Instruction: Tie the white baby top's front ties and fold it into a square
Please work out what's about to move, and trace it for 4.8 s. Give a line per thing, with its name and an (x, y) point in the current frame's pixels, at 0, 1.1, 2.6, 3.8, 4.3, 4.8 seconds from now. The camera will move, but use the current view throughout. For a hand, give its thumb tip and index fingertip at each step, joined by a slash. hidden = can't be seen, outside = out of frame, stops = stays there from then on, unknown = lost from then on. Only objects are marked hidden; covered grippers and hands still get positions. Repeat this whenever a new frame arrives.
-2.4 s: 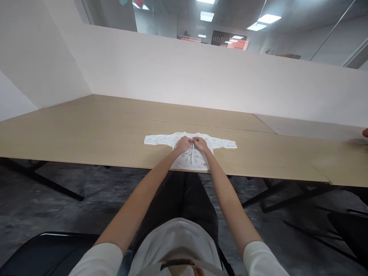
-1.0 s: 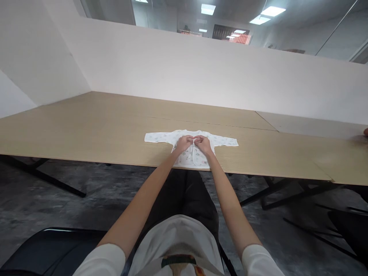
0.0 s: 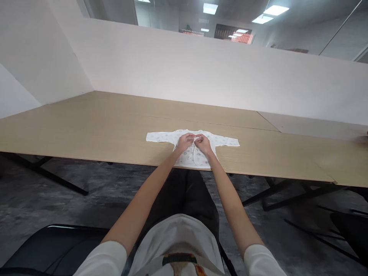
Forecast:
white patterned baby top: (194, 149) (194, 149) (194, 149) (194, 149) (193, 142) (191, 141)
left hand: (193, 140)/(195, 137) (190, 144)/(194, 144) (195, 149)/(196, 147) (183, 139)/(184, 136) (174, 124)/(172, 123) (168, 137)/(166, 139)
right hand: (196, 142)/(195, 137) (198, 143)/(194, 144) (198, 151)/(197, 153) (210, 132)/(210, 130) (216, 128)/(219, 128) (217, 141)/(221, 144)

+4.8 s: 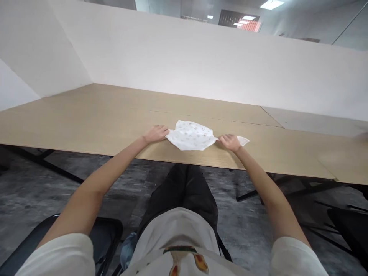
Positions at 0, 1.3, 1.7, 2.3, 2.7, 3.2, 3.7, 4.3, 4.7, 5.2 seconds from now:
left hand: (168, 132)/(167, 133) (159, 143)/(165, 145) (160, 143)/(165, 145) (144, 137)/(144, 135) (147, 138)/(146, 134) (146, 135)/(146, 135) (155, 131)/(156, 131) (198, 152)/(202, 144) (177, 154)/(180, 152) (169, 152)/(176, 152)
right hand: (218, 137)/(222, 140) (208, 131)/(208, 129) (210, 131)/(208, 126) (239, 149)/(243, 150) (232, 136)/(232, 135) (190, 140)/(190, 138) (184, 147)/(185, 147) (195, 174)/(195, 179) unknown

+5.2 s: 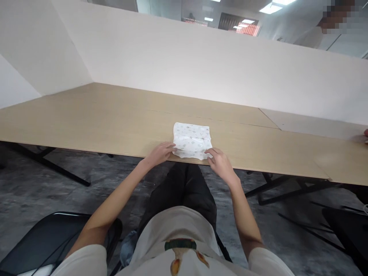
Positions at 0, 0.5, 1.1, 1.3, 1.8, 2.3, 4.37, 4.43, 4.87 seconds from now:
white patterned baby top: (192, 141) (192, 141) (190, 135) (191, 136) (191, 137) (191, 138) (194, 133) (196, 127) (200, 121)
left hand: (170, 151)/(176, 152) (174, 148)/(175, 149) (174, 128)/(175, 129) (174, 129)/(175, 130) (176, 129)/(176, 130) (177, 131)/(177, 130) (176, 120)/(177, 122) (176, 112)/(176, 115) (178, 84)/(178, 85)
right hand: (209, 158)/(203, 156) (216, 154)/(212, 154) (209, 129)/(206, 130) (207, 131)/(206, 132) (207, 132)/(207, 133) (208, 134)/(209, 134) unknown

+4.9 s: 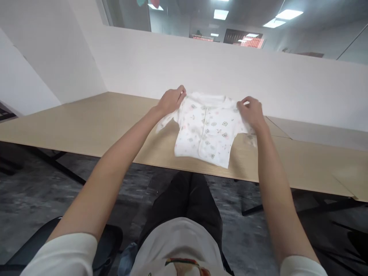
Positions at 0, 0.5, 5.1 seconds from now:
white patterned baby top: (206, 129) (200, 152) (202, 151)
left hand: (185, 94)/(185, 95) (175, 136)/(171, 134) (199, 134)/(200, 138)
right hand: (239, 103)/(239, 107) (218, 140)/(223, 141) (204, 130)/(202, 127)

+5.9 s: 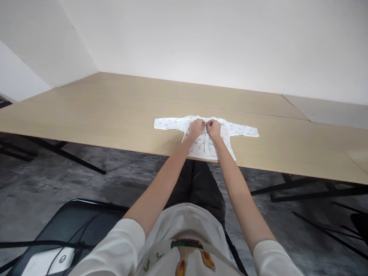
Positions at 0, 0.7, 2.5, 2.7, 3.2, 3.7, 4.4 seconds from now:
left hand: (204, 123)/(205, 125) (206, 125)/(207, 124) (207, 136)/(202, 139) (204, 140)/(205, 141) (207, 139)/(206, 141) (203, 125)/(205, 127) (201, 124)/(203, 124)
right hand: (208, 125)/(205, 124) (209, 123)/(208, 121) (211, 132)/(211, 127) (210, 140)/(207, 136) (212, 140)/(208, 135) (214, 127)/(215, 128) (203, 122)/(209, 124)

